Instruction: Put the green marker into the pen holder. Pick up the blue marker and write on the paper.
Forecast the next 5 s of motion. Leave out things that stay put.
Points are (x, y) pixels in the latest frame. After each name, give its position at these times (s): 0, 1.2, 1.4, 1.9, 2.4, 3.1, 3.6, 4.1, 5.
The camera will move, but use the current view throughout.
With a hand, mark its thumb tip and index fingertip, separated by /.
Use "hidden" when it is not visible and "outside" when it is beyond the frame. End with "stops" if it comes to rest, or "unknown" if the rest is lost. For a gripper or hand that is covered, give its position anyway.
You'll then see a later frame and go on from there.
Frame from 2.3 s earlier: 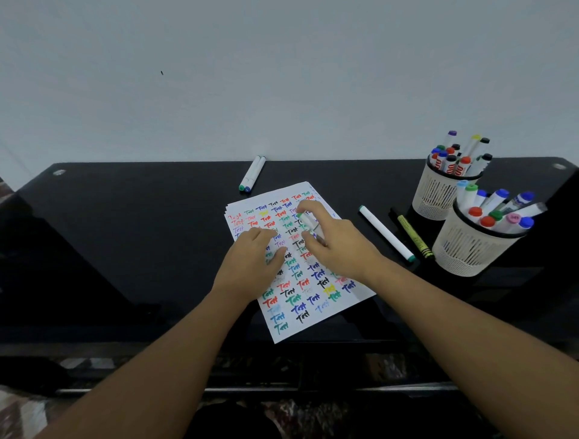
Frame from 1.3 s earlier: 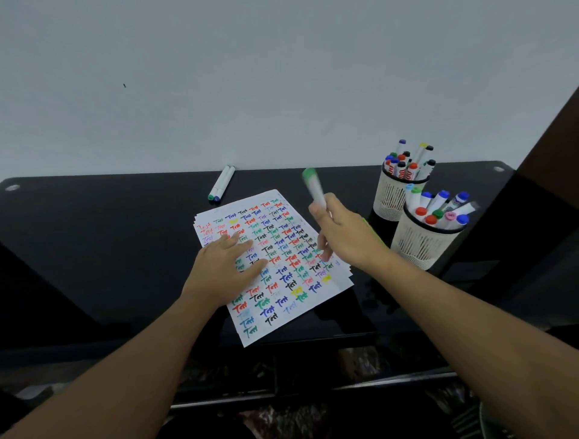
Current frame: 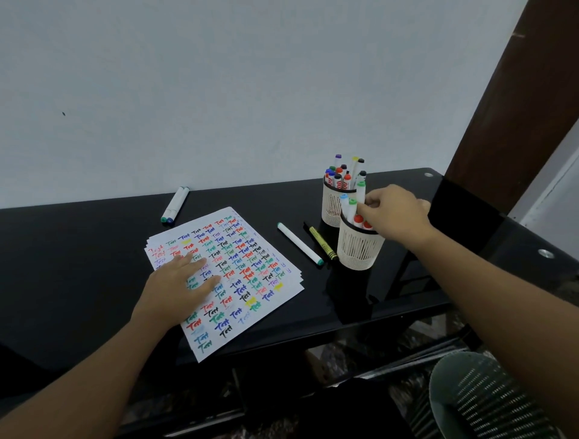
white marker with blue ends: (178, 206) (178, 206) (178, 206) (178, 206) (174, 211) (194, 246) (211, 233) (279, 253) (320, 263)
left hand: (217, 277)/(203, 257) (188, 262)/(177, 244) (187, 262)/(176, 249) (186, 259)/(175, 246) (186, 258)/(176, 245) (181, 257)/(175, 235) (176, 257)/(177, 248) (190, 263)/(176, 224) (228, 287)/(218, 267)
right hand: (362, 200)/(366, 215) (225, 236)/(223, 228) (209, 232)/(201, 225) (184, 216)/(163, 211) (175, 210)/(172, 205) (191, 244)/(190, 240) (216, 240)/(207, 228) (269, 253)/(272, 242) (295, 269)/(294, 272)

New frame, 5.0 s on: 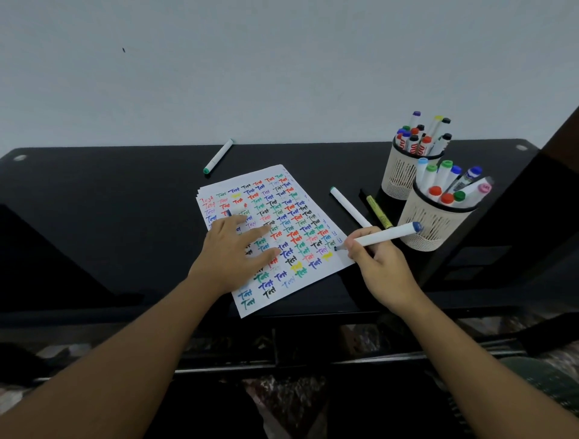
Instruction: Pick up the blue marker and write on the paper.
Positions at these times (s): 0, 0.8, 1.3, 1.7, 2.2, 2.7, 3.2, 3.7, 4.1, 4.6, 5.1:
white marker with blue ends: (380, 237) (375, 237) (375, 237) (376, 236) (378, 236) (391, 233) (374, 238) (379, 235) (371, 243) (312, 207) (303, 219)
left hand: (276, 249)/(266, 226) (275, 250)/(267, 226) (275, 250)/(266, 226) (277, 249)/(266, 226) (276, 250)/(266, 226) (275, 249)/(266, 226) (276, 250)/(266, 226) (276, 249)/(266, 225) (255, 232)/(249, 216) (236, 209)/(229, 203) (263, 217)/(266, 211)
right hand: (349, 240)/(348, 243) (345, 242)/(345, 247) (347, 240)/(346, 243) (348, 240)/(348, 244) (350, 239)/(352, 244) (358, 232)/(357, 234) (343, 243)/(345, 246) (348, 240)/(350, 244) (351, 243)/(344, 223) (310, 213)/(316, 194) (304, 222)/(298, 212)

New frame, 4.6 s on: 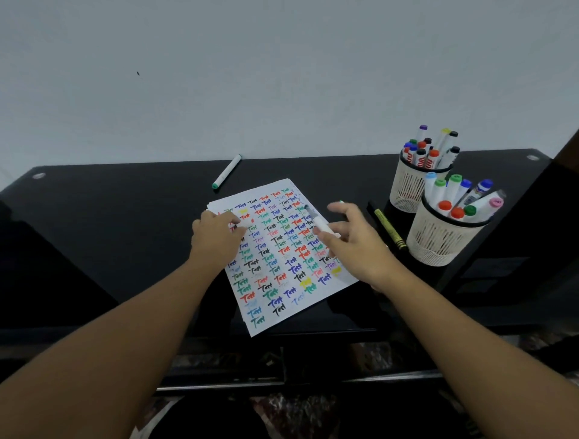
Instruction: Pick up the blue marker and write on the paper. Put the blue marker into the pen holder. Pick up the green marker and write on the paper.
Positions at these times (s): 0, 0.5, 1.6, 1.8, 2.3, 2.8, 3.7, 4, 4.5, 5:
white marker with blue ends: (320, 223) (312, 235) (343, 228) (348, 213) (343, 215) (343, 218) (353, 229) stops
white marker with green ends: (226, 172) (226, 172) (226, 172) (226, 172) (226, 172) (226, 172) (226, 172) (226, 170) (244, 172) (279, 244)
left hand: (244, 224)/(237, 218) (271, 233)/(274, 227) (265, 249)/(248, 227) (261, 249)/(249, 226) (259, 248)/(246, 229) (257, 247)/(245, 228) (237, 209)/(232, 203) (226, 183)/(209, 178) (224, 179)/(224, 178) (265, 248)/(270, 236)
right hand: (318, 229)/(323, 209) (312, 237)/(306, 227) (334, 230)/(319, 199) (341, 222)/(330, 192) (350, 233)/(342, 191) (351, 224)/(353, 211) (286, 245)/(286, 218) (285, 243)/(286, 216) (284, 244)/(286, 215) (284, 248)/(285, 225)

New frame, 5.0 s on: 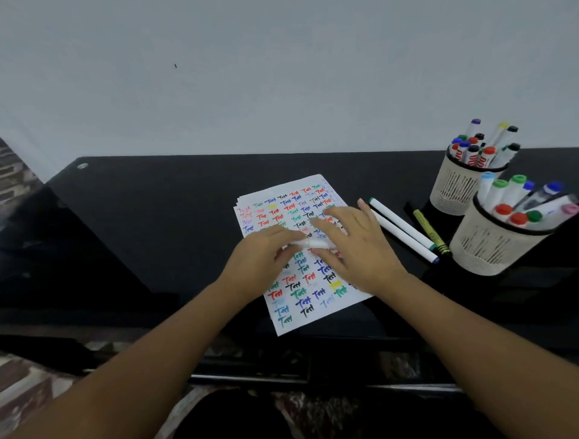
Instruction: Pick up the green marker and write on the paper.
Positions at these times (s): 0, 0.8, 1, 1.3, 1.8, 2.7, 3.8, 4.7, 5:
white marker with green ends: (312, 243) (301, 247) (303, 246) (355, 206) (404, 221) (428, 260) stops
left hand: (297, 245)/(303, 234) (296, 250)/(296, 244) (295, 249)/(294, 239) (288, 244)/(282, 226) (333, 281)/(324, 241) (322, 269)/(310, 237) stops
right hand: (317, 247)/(318, 222) (306, 247)/(304, 238) (308, 246)/(302, 230) (358, 223)/(339, 227) (381, 223)/(370, 220) (388, 257)/(387, 259) (386, 262)/(390, 264) (392, 260)/(397, 265) (393, 260)/(397, 265)

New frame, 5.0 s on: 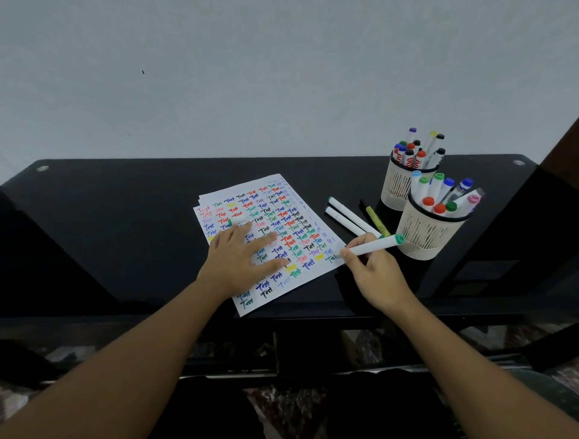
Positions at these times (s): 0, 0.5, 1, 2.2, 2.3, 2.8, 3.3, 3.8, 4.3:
white marker with green ends: (371, 246) (375, 250) (322, 235) (273, 224) (273, 225) (285, 219) (292, 209) (300, 201) (355, 136)
left hand: (282, 259)/(273, 232) (283, 258)/(274, 234) (243, 225)/(230, 205) (253, 231)/(256, 213) (254, 230)/(253, 206) (268, 235)/(254, 219) stops
right hand: (344, 248)/(348, 252) (346, 244)/(347, 240) (324, 222)/(310, 207) (279, 226)/(272, 210) (279, 228)/(267, 207) (287, 223)/(264, 195) (295, 215)/(277, 188) (295, 202)/(304, 199) (346, 142)/(355, 140)

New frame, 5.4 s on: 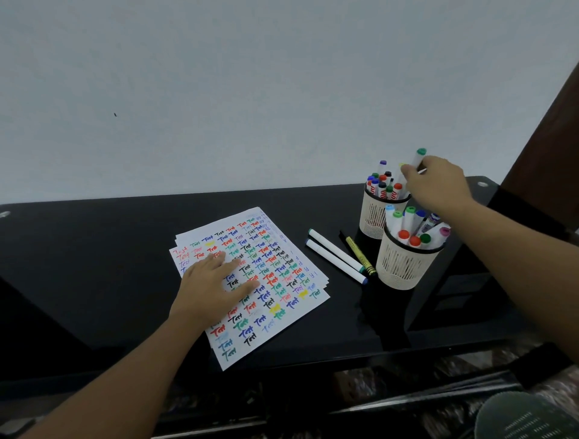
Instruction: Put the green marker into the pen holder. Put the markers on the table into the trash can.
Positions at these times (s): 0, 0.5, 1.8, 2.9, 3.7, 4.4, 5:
white marker with blue ends: (337, 262) (337, 262) (337, 262) (337, 262) (311, 253) (307, 249) (337, 279)
white marker with green ends: (413, 167) (409, 176) (405, 182) stops
white marker with teal ends: (337, 251) (337, 251) (337, 251) (337, 251) (310, 242) (299, 234) (344, 254)
left hand: (255, 280)/(238, 255) (256, 281)/(238, 255) (213, 295)/(182, 270) (237, 280)/(225, 256) (239, 281)/(228, 261) (240, 281)/(227, 260) (284, 281)/(271, 253)
right hand: (404, 163)/(411, 177) (391, 177)/(404, 186) (268, 277)/(284, 242) (300, 256)/(307, 240) (324, 261)/(328, 240) (323, 253)/(322, 242) (338, 260)/(335, 253)

